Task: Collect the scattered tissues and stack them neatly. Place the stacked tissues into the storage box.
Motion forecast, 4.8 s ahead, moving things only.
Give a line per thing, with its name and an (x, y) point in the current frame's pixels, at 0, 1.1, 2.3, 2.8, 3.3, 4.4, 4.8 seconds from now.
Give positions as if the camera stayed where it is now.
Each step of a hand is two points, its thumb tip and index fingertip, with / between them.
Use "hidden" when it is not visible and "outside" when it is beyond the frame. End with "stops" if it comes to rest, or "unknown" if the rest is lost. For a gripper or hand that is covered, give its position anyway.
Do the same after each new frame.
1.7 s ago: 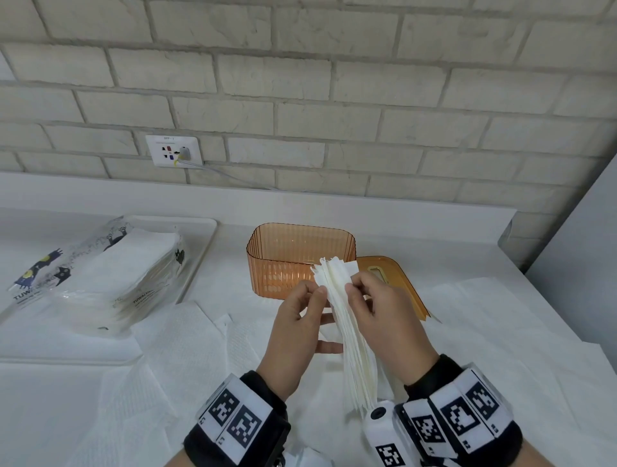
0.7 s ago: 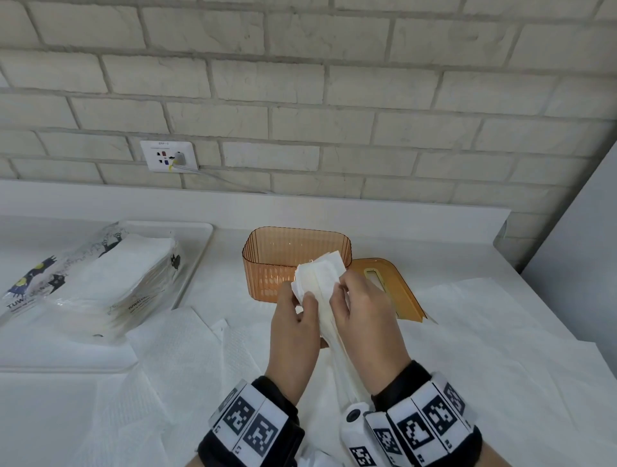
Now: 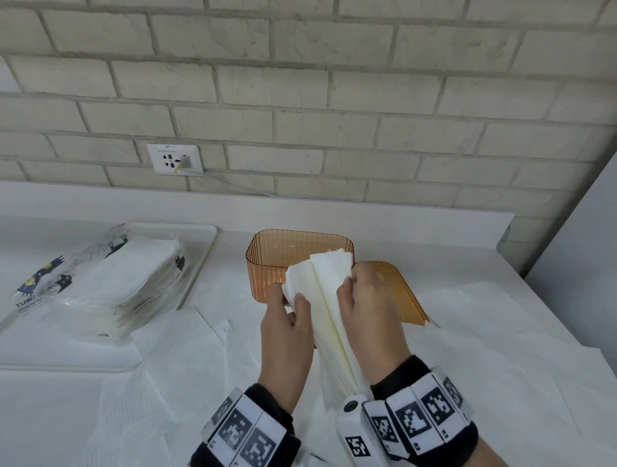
stack of white tissues: (328, 318) (325, 305) (314, 326) (329, 281) hidden hidden (304, 273)
left hand: (299, 289)/(306, 291) (317, 293)/(305, 268) (291, 334)/(298, 309) (255, 301)/(256, 305) unknown
right hand: (345, 277)/(345, 280) (330, 319)/(330, 285) (349, 323)/(341, 310) (366, 280)/(357, 271) unknown

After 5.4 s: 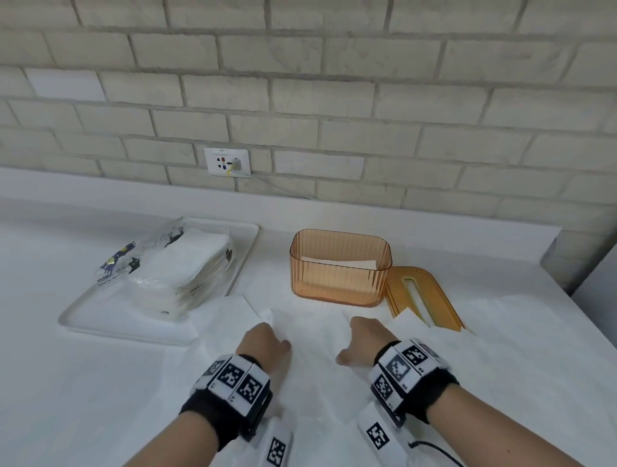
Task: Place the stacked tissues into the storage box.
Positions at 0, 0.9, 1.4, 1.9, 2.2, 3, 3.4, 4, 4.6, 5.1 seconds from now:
bunch of white tissues: (281, 347) (264, 358) (225, 360) (116, 408) (100, 411) (151, 398) (134, 395) (157, 416) (131, 428) (116, 435)
white folded tissue: (337, 342) (306, 308) hidden hidden hidden hidden hidden hidden hidden hidden
white folded tissue: hidden hidden hidden (230, 332) (236, 293) hidden hidden hidden hidden hidden
white folded tissues: hidden hidden hidden hidden hidden hidden outside outside (303, 441) (325, 335)
left hand: (284, 340)/(274, 345) (264, 328)/(278, 324) (198, 349)/(215, 344) (84, 396)/(110, 384) (71, 396)/(100, 387) (134, 371)/(154, 365) (115, 379)/(135, 376) (140, 393)/(159, 390) (111, 407)/(133, 399) (95, 414)/(119, 403)
right hand: (337, 355)/(350, 337) (313, 293)/(304, 296) (252, 306)/(264, 311) (238, 333)/(254, 313) (244, 279)/(249, 281) (158, 361)/(177, 360) (352, 447)/(373, 454) (314, 408)/(317, 402) (277, 409)/(305, 389) (326, 315)/(334, 304)

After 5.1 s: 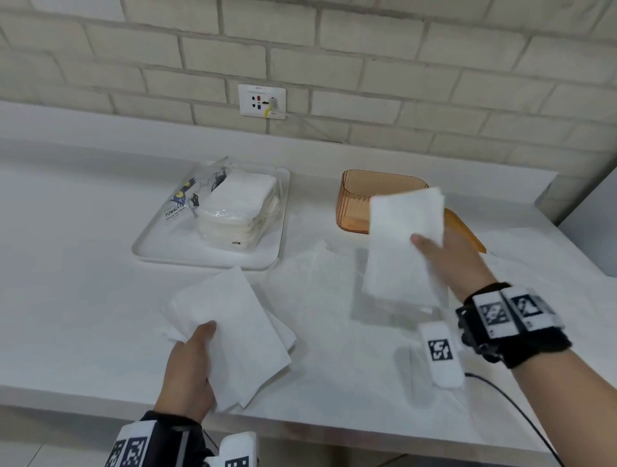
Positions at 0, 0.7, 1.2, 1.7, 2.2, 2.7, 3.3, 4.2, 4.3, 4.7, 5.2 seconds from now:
bunch of white tissues: (234, 335) (227, 338) (225, 338) (224, 342) (240, 336) (263, 316) (258, 305) (216, 327) (218, 327) (187, 332) (188, 333)
white folded tissues: (405, 248) (347, 352) (349, 277) (323, 324) (312, 240) hidden hidden hidden hidden hidden hidden
white folded tissues: hidden hidden hidden hidden hidden hidden hidden (337, 303) (340, 298) (306, 302) (308, 328)
left hand: (218, 318)/(226, 313) (209, 323)/(217, 314) (207, 324)/(214, 315) (205, 328)/(213, 318) (216, 315)/(229, 314) (218, 297)/(248, 293) (216, 289)/(254, 285) (192, 316)/(202, 307) (192, 316)/(202, 304) (163, 327)/(178, 320) (160, 326)/(171, 317)
right hand: (411, 231)/(409, 225) (337, 342)/(333, 302) (351, 258)/(347, 258) (325, 315)/(315, 290) (316, 212)/(310, 207) (275, 272)/(279, 273) (278, 261)/(269, 238) (323, 285)/(313, 283) (323, 271)/(320, 272) (297, 282)/(293, 289) (287, 299)/(275, 302)

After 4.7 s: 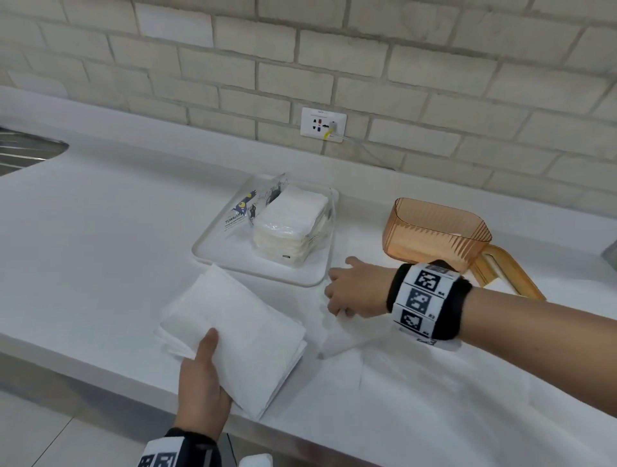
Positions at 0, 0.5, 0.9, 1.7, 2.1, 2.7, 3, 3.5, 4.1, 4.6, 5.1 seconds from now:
bunch of white tissues: (237, 337) (238, 339) (242, 334) (308, 294) (368, 290) (416, 287) (424, 264) (437, 273) (470, 272) (496, 280) (488, 259)
white folded tissues: (352, 325) (351, 352) (338, 348) (393, 224) (408, 229) (432, 207) (487, 193) (488, 251) (540, 254) hidden hidden
left hand: (217, 328)/(230, 324) (214, 327)/(225, 320) (217, 325)/(227, 317) (294, 272)/(295, 276) (363, 243)/(369, 241) (413, 250)/(423, 245) (407, 247)/(408, 240) (436, 255)/(441, 250) (455, 258)/(460, 249) (481, 244)/(498, 254) (483, 253)/(476, 247)
right hand: (345, 304)/(338, 310) (333, 320)/(319, 320) (320, 318)/(315, 318) (402, 208)/(409, 203) (420, 206)/(425, 199) (449, 183)/(459, 175) (495, 197)/(503, 184) (509, 232)/(498, 224) (564, 237)/(549, 221) (511, 256)/(503, 246) (502, 253)/(524, 214)

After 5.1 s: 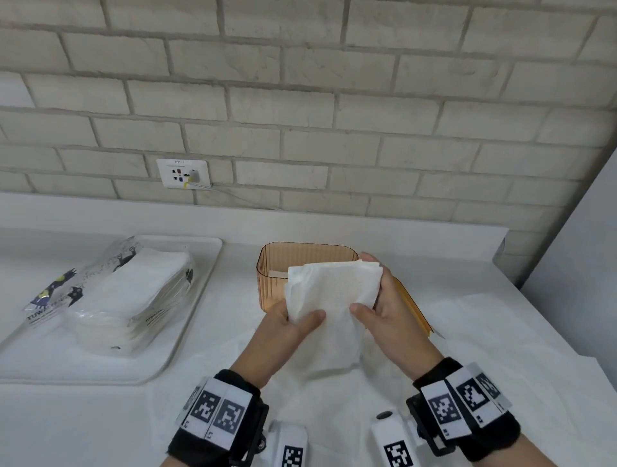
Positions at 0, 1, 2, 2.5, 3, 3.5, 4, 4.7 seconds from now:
bunch of white tissues: (333, 313) (325, 333) (323, 352) (325, 297) (329, 328) (334, 335) (336, 323) (330, 338)
left hand: (324, 308)/(323, 299) (297, 352)/(294, 334) (296, 353)/(294, 340) (298, 323)/(299, 304) (335, 332)/(336, 307) (339, 333)/(343, 305) (301, 331)/(298, 314) (307, 347)/(306, 334)
right hand: (349, 302)/(357, 255) (363, 329)/(356, 309) (356, 358)/(353, 323) (354, 328)/(347, 298) (335, 329)/(329, 307) (329, 348)/(324, 311) (369, 323)/(362, 301) (360, 341)/(357, 313)

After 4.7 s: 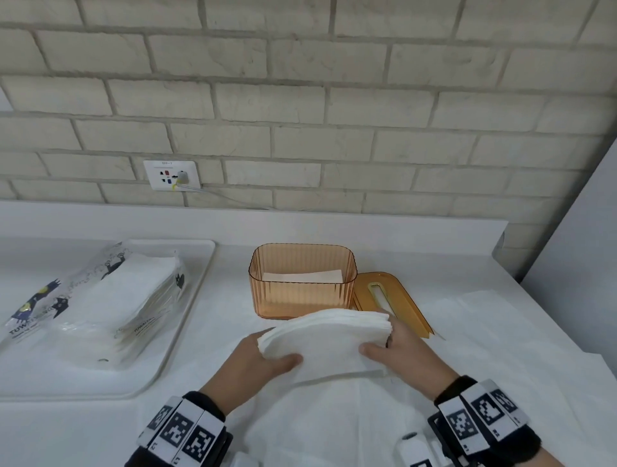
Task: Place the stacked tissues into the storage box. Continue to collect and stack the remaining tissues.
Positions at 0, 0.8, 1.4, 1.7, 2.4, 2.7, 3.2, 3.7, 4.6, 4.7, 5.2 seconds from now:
bunch of white tissues: (326, 344) (344, 258) (303, 268) (296, 279) (288, 282) (303, 281) stops
white folded tissue: hidden hidden hidden hidden (268, 375) (268, 375) (304, 390) (327, 357) (110, 407) (105, 410) (75, 415)
white folded tissue: hidden hidden hidden hidden hidden hidden hidden hidden (308, 383) (309, 382) (268, 373)
left hand: (302, 354)/(300, 340) (257, 350)/(267, 353) unknown
right hand: (358, 346)/(354, 317) (380, 269)/(369, 253) (325, 266)/(332, 262) (324, 272)/(327, 262) (298, 290)/(302, 279) (308, 242)/(297, 235) (376, 435)/(360, 418) (381, 437)/(365, 416) (308, 347)/(310, 340) (313, 367)/(318, 347) (269, 344)/(271, 344)

